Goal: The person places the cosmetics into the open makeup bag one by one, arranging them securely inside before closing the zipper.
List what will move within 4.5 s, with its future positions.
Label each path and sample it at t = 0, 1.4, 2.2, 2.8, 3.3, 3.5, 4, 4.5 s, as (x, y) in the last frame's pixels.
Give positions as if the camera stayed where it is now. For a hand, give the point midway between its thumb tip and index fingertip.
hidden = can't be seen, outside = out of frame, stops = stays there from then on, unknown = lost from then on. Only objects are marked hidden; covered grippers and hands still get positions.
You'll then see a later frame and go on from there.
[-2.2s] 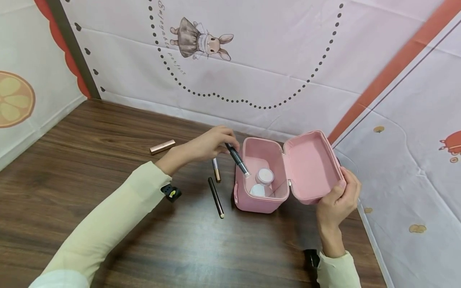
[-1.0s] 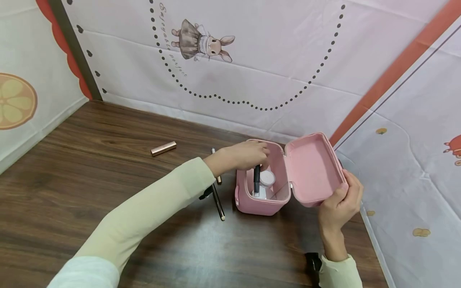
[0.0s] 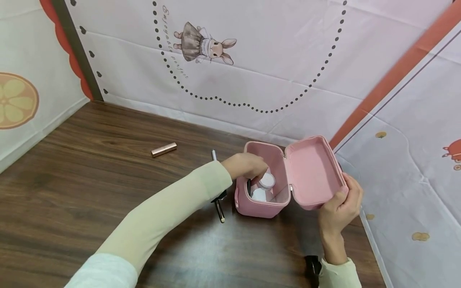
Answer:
left hand: (248, 182) (248, 179) (251, 178) (252, 176) (234, 162) (213, 150) (175, 141) (157, 149)

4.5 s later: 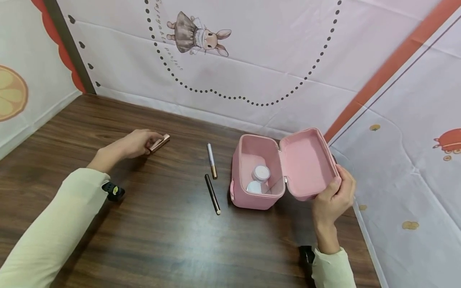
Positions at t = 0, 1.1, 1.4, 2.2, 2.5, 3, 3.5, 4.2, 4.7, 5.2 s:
rose-gold lipstick: (159, 143) (160, 139) (165, 140) (165, 142) (165, 143) (166, 144) (165, 143) (171, 140) (188, 136) (208, 136)
left hand: (152, 144) (162, 141) (164, 141) (161, 142) (162, 143) (161, 144) (162, 140) (169, 137) (185, 136) (203, 137)

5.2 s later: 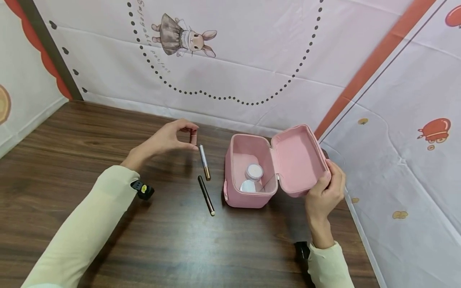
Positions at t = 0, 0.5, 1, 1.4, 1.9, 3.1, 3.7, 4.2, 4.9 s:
rose-gold lipstick: (194, 138) (220, 142) (241, 152) (245, 161) hidden hidden hidden (239, 177) (237, 177)
left hand: (193, 139) (221, 144) (243, 154) (248, 165) (241, 179) (244, 173) (241, 170) (245, 167) (245, 165)

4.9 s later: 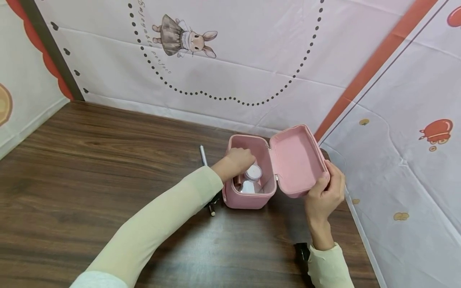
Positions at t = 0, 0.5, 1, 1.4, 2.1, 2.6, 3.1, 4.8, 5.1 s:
slim dark makeup pencil with gold tip: (211, 210) (211, 210) (211, 210) (211, 210) (204, 195) (202, 197) (206, 192) (236, 151) (242, 153)
left hand: (245, 165) (240, 160) (225, 153) (203, 175) (198, 185) (197, 187) (201, 179) (233, 133) (241, 135)

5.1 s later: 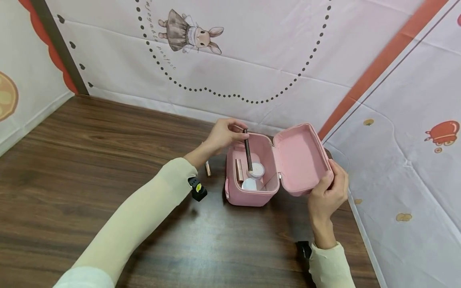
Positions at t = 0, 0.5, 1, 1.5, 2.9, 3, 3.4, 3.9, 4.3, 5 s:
slim dark makeup pencil with gold tip: (248, 150) (249, 158) (248, 161) (246, 166) (245, 167) (244, 167) (244, 169) (243, 165) stops
left hand: (246, 132) (253, 141) (253, 145) (247, 141) (246, 149) (246, 150) (244, 155) (245, 150) (230, 131) (203, 151)

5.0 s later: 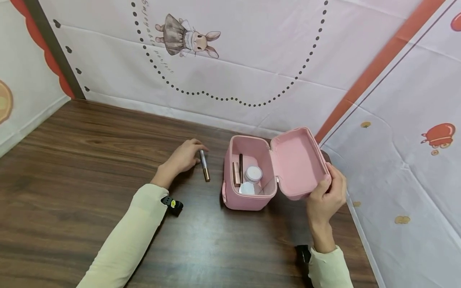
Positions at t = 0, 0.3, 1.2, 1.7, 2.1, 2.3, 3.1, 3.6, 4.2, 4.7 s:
silver and gold makeup pen: (205, 165) (202, 166) (199, 170) (201, 171) (201, 171) (202, 171) (200, 168) (204, 160) (222, 147) (242, 155)
left hand: (201, 155) (199, 160) (194, 165) (196, 167) (196, 167) (196, 167) (196, 165) (199, 158) (216, 144) (236, 149)

